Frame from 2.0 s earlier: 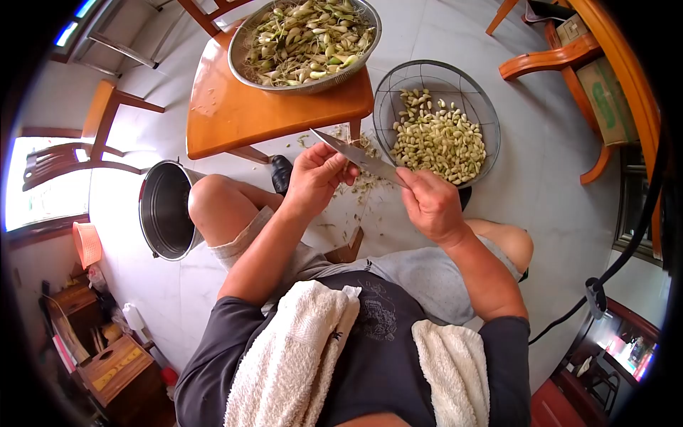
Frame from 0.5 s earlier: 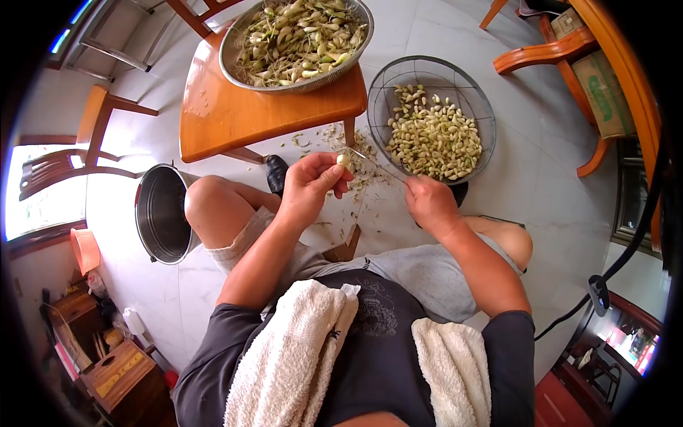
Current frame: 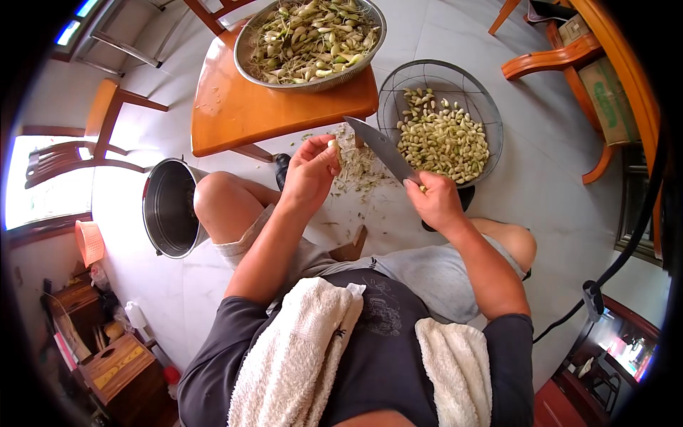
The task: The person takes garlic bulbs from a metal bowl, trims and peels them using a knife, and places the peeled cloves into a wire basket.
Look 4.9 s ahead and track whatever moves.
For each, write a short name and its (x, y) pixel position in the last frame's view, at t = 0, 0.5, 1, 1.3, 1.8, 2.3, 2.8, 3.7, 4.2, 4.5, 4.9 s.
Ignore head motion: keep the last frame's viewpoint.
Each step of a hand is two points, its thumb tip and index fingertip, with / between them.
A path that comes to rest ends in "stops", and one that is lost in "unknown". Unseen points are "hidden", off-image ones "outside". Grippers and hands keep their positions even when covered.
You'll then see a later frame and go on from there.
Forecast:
kitchen knife: (391, 158) (381, 161) (387, 195) (387, 204) (384, 212) (379, 207) (385, 184) (373, 165) (374, 165) (391, 169) (388, 152)
small garlic bulb: hidden hidden hidden hidden hidden hidden (299, 39) hidden hidden (345, 147) (343, 139)
left hand: (329, 148)/(333, 139) (345, 152)/(341, 149) (334, 145)/(336, 142) (404, 123)/(403, 115) (317, 60)/(322, 56) (313, 71)/(323, 65) (299, 48)/(297, 43) (345, 156)/(344, 156) (346, 160)/(347, 156) (343, 156)/(347, 150) (350, 149)/(351, 140)
right hand: (410, 183)/(415, 185) (406, 188)/(405, 179) (406, 209)/(410, 210) (409, 216)/(413, 214) (412, 221)/(412, 220) (410, 218)/(408, 218) (410, 199)/(412, 198) (411, 184)/(405, 173) (410, 188)/(406, 177) (415, 190)/(419, 190) (409, 180)/(412, 181)

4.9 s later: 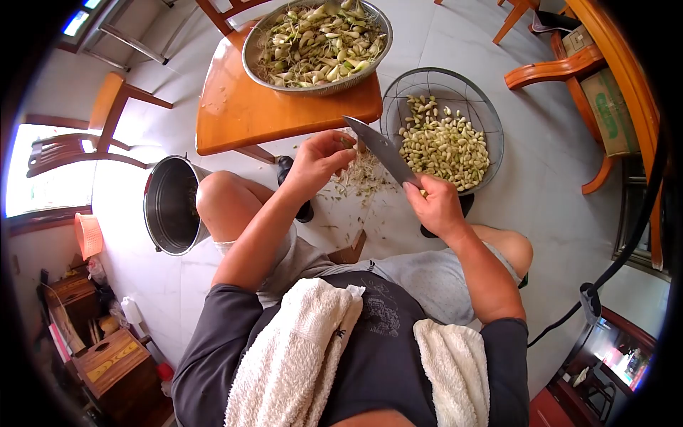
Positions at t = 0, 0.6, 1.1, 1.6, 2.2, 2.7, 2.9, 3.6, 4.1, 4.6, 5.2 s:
kitchen knife: (390, 158) (391, 158) (387, 165) (382, 168) (386, 185) (398, 184) (384, 198) (380, 204) (380, 169) (375, 162) (398, 177)
small garlic bulb: (347, 143) (356, 145) (357, 148) (355, 153) (348, 143) (387, 137) hidden hidden hidden hidden hidden
small garlic bulb: hidden hidden hidden hidden hidden hidden hidden hidden (275, 64) (345, 152) (332, 155)
left hand: (353, 153)/(354, 144) (347, 143)/(354, 145) (350, 148)/(351, 148) (350, 149)/(351, 148) (338, 143)/(346, 141) (379, 134)/(385, 133) (436, 128)/(434, 110) (278, 38)/(278, 30) (267, 67)/(278, 66) (346, 156)/(343, 156) (338, 158)/(338, 150)
right hand: (409, 186)/(412, 186) (411, 187)/(412, 183) (410, 190)/(407, 182) (410, 194)/(407, 181) (405, 204)/(409, 206) (413, 201)/(418, 202) (407, 213)/(410, 213) (403, 217)/(406, 216) (407, 193)/(406, 188) (412, 187)/(408, 175) (418, 198)/(424, 200)

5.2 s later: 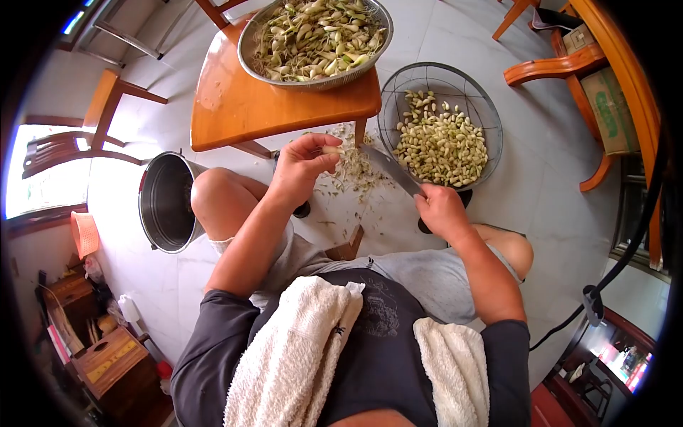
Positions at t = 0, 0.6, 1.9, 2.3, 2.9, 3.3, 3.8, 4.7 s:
kitchen knife: (397, 174) (390, 159) (374, 175) (372, 177) (391, 168) (401, 170) (405, 184) (395, 181)
small garlic bulb: (331, 152) (343, 154) hidden hidden (338, 155) (338, 175) hidden hidden
left hand: (337, 155)/(337, 146) (342, 153)/(350, 143) (346, 160)/(349, 162) (347, 165)/(350, 170) (329, 154)/(344, 152) (340, 177)/(337, 173) (439, 138)/(429, 129) (269, 21)/(262, 22)
right hand: (418, 195)/(423, 197) (413, 187)/(411, 179) (411, 198)/(405, 179) (408, 196)/(402, 183) (408, 191)/(411, 193) (416, 193)/(421, 194) (422, 202)/(425, 200) (416, 201)/(416, 200)

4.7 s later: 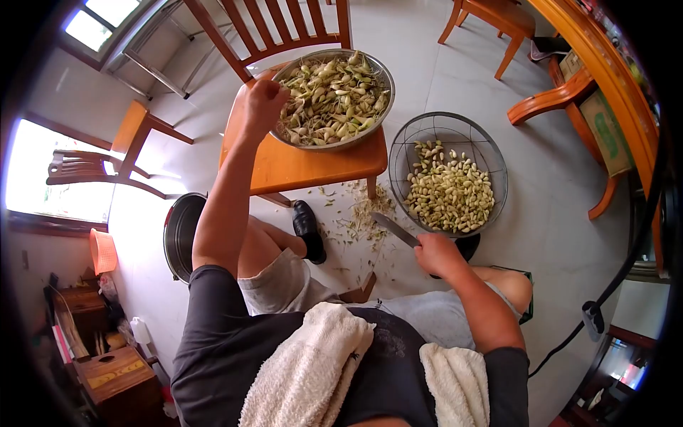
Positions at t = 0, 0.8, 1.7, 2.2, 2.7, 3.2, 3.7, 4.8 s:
kitchen knife: (400, 232) (393, 217) (394, 220) (395, 223) (399, 231) (390, 225) (382, 231) (404, 212)
small garlic bulb: hidden (372, 206) hidden hidden (369, 221) (363, 217) hidden (351, 204)
left hand: (288, 88)/(281, 87) (371, 210)/(372, 208) (372, 211)/(372, 206) (373, 215)/(371, 210) (369, 225)/(367, 222) (362, 222)/(360, 212) (369, 224)/(367, 214) (349, 203)/(349, 197)
right hand: (419, 249)/(420, 248) (426, 241)/(421, 228) (424, 242)/(421, 227) (425, 244)/(421, 228) (422, 249)/(419, 243) (417, 247)/(414, 231) (415, 250)/(410, 230) (420, 238)/(423, 238)

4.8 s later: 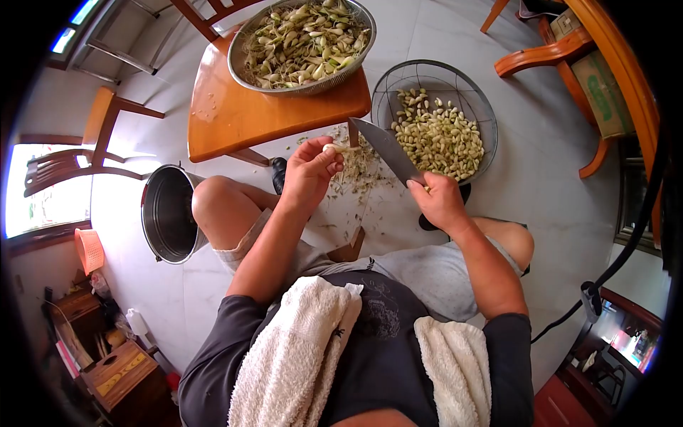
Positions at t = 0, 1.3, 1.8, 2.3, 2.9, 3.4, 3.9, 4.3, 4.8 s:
kitchen knife: (393, 156) (387, 203) (385, 210) (381, 210) (381, 151) (397, 172) (392, 152) (381, 160) (373, 166)
small garlic bulb: (332, 149) (348, 140) hidden hidden hidden hidden hidden hidden hidden
left hand: (330, 148)/(330, 142) (335, 134)/(341, 136) (341, 60)/(335, 60) (316, 58)/(313, 54) (340, 138)/(337, 138) (338, 150)/(339, 146) (330, 139)/(335, 137) (336, 141)/(339, 143) (347, 150)/(347, 150)
right hand: (412, 183)/(416, 184) (411, 217)/(414, 217) (411, 222)/(413, 220) (406, 216)/(409, 216) (411, 179)/(407, 168) (419, 190)/(422, 191) (413, 182)/(415, 181) (407, 186)/(405, 177) (409, 190)/(405, 174)

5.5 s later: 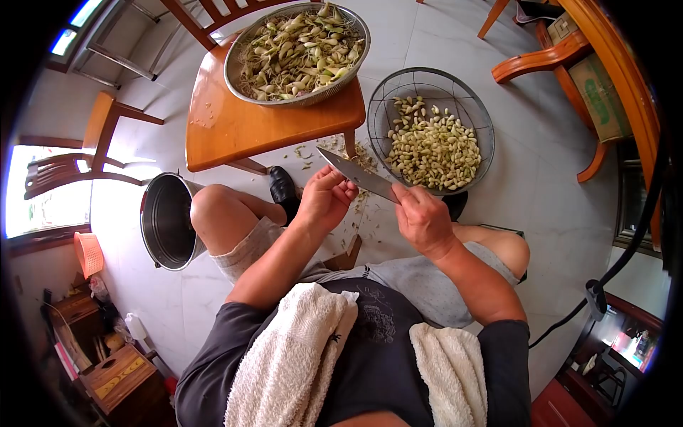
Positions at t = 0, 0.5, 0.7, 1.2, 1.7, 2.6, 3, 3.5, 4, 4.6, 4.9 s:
kitchen knife: (367, 180) (380, 199) (378, 210) (376, 217) (372, 211) (377, 193) (377, 163) (375, 166) (370, 174) (383, 178) (382, 170)
small garlic bulb: hidden (335, 165) (373, 154) hidden hidden hidden hidden hidden hidden hidden hidden
small garlic bulb: hidden hidden hidden hidden hidden (240, 39) (293, 121) (342, 155) (339, 163) (330, 167) (333, 161)
left hand: (342, 168)/(342, 168) (326, 163)/(337, 162) (364, 148)/(375, 149) (268, 43)/(272, 37) (249, 55)/(242, 50) (241, 49)/(232, 48) (293, 128)/(290, 117) (345, 156)/(342, 153) (341, 164)/(335, 160) (329, 167)/(333, 149) (325, 161)/(336, 151)
right hand: (403, 204)/(397, 186) (403, 213)/(405, 217) (403, 220)/(403, 222) (402, 227)/(404, 227) (396, 222)/(399, 222) (402, 206)/(403, 207) (404, 190)/(403, 181) (404, 189)/(401, 181) (401, 195)/(398, 189) (403, 198)/(409, 200) (404, 195)/(408, 194)

